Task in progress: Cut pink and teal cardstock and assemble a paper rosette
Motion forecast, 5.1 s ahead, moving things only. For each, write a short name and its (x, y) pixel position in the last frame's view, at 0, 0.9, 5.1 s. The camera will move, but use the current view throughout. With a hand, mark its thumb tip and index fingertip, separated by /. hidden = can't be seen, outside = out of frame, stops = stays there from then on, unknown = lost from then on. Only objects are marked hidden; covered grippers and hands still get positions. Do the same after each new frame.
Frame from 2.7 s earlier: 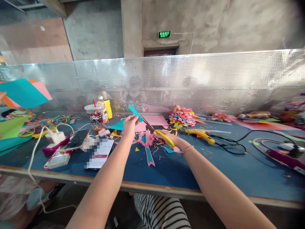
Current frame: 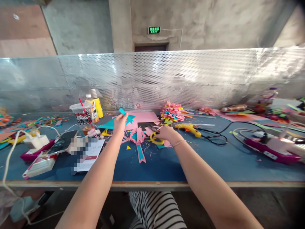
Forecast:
narrow teal cardstock strip: (122, 112) (141, 126) (134, 122)
pink notched cardstock strip: hidden (141, 135) (137, 121)
left hand: (128, 113)/(129, 116) (143, 129)/(137, 132) (139, 124)/(134, 124)

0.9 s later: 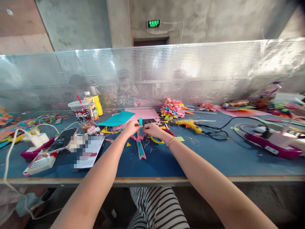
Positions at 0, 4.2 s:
narrow teal cardstock strip: (141, 123) (133, 119)
pink notched cardstock strip: (140, 132) (136, 117)
left hand: (142, 126)/(137, 128) (138, 121)/(133, 121)

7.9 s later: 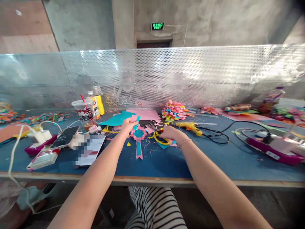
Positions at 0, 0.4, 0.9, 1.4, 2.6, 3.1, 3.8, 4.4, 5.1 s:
yellow-handled scissors: (158, 137) (158, 133) (158, 128) (157, 127) (157, 134) stops
narrow teal cardstock strip: (137, 119) (140, 119) (138, 117) (141, 118) (145, 126) (147, 127) (149, 124) stops
pink notched cardstock strip: (134, 118) (135, 118) (134, 116) (136, 116) (143, 122) (145, 127) (147, 125) stops
left hand: (139, 122)/(136, 122) (140, 121)/(138, 122) (139, 118)/(136, 120) (140, 119)/(137, 122) (149, 122)/(148, 124) (151, 123)/(153, 125) (151, 126)/(149, 126) (152, 126)/(150, 127) (153, 128)/(150, 128)

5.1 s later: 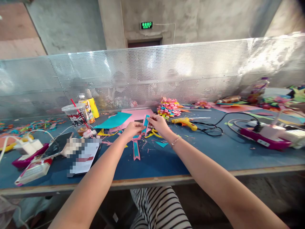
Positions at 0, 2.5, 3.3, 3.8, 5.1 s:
yellow-handled scissors: (153, 132) (157, 133) (154, 126) (155, 126) (157, 133)
narrow teal cardstock strip: (145, 124) (137, 120) (135, 116) (136, 118) (137, 119)
pink notched cardstock strip: (144, 125) (133, 118) (127, 114) (129, 115) (131, 116)
left hand: (149, 127)/(145, 128) (138, 122)/(135, 120) (135, 118)/(130, 116) (136, 119)/(130, 116) (137, 120)/(134, 119)
right hand: (146, 118)/(150, 122) (159, 133)/(161, 132) (146, 127)/(153, 130) (148, 126)/(154, 130) (156, 131)/(160, 131)

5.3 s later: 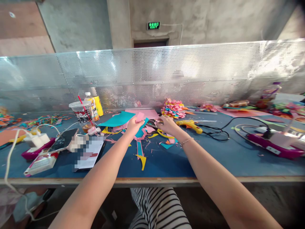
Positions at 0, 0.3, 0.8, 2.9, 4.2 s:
narrow teal cardstock strip: (145, 122) (147, 124) (149, 127) stops
pink notched cardstock strip: (140, 118) (146, 119) (146, 126) (150, 129) (149, 130)
pink and teal paper rosette: (139, 135) (139, 135) (139, 135) (124, 129) (124, 129)
left hand: (145, 121)/(143, 120) (149, 121)/(148, 123) (146, 122)/(151, 122) (125, 126)/(119, 124) (153, 133)/(149, 132)
right hand: (156, 124)/(157, 123) (150, 123)/(152, 124) (153, 123)/(150, 122) (150, 124)/(154, 126) (148, 125)/(153, 126)

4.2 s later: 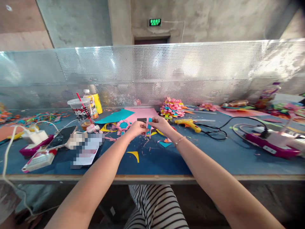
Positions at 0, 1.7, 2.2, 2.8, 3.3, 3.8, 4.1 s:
narrow teal cardstock strip: (149, 125) (148, 137) (147, 134) (140, 126) (142, 129) stops
pink notched cardstock strip: (148, 128) (148, 141) stops
yellow hot glue gun: (189, 123) (186, 123) (181, 115) (159, 120) (153, 127) stops
left hand: (152, 131)/(148, 130) (151, 137)/(148, 134) (149, 139)/(148, 132) (143, 127)/(141, 128) (144, 132)/(144, 129) stops
right hand: (147, 123)/(152, 124) (188, 127)/(190, 124) (185, 121)/(186, 117) (161, 125)/(163, 119) (158, 131)/(158, 124) stops

